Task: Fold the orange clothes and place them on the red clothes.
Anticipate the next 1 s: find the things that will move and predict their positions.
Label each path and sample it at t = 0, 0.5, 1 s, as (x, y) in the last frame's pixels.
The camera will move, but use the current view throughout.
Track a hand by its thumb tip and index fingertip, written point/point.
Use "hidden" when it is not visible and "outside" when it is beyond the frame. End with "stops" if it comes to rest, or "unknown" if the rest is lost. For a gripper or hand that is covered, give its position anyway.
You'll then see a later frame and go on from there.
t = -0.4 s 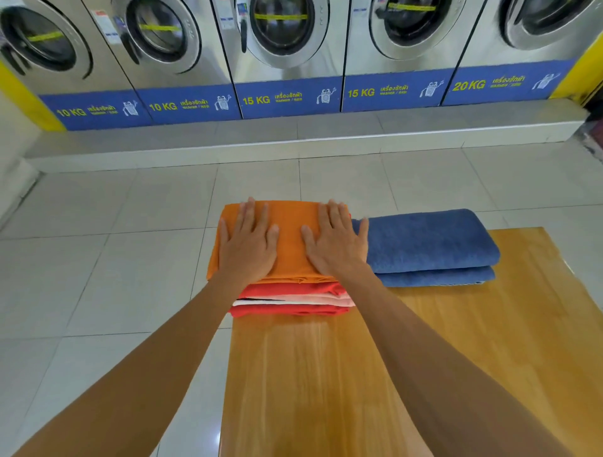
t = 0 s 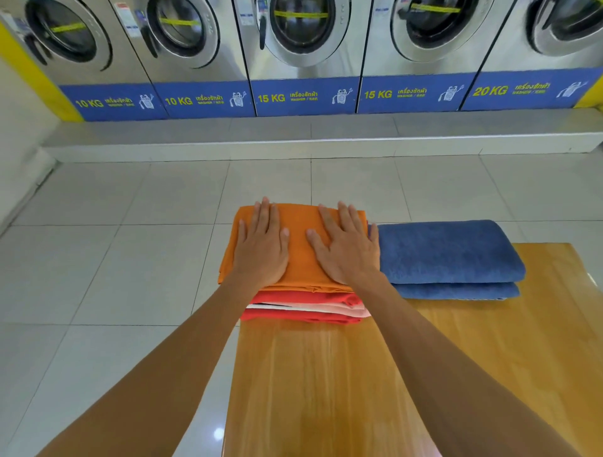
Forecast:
right hand: (314, 227)/(325, 202) (312, 230)/(326, 205) (287, 229)/(293, 206)

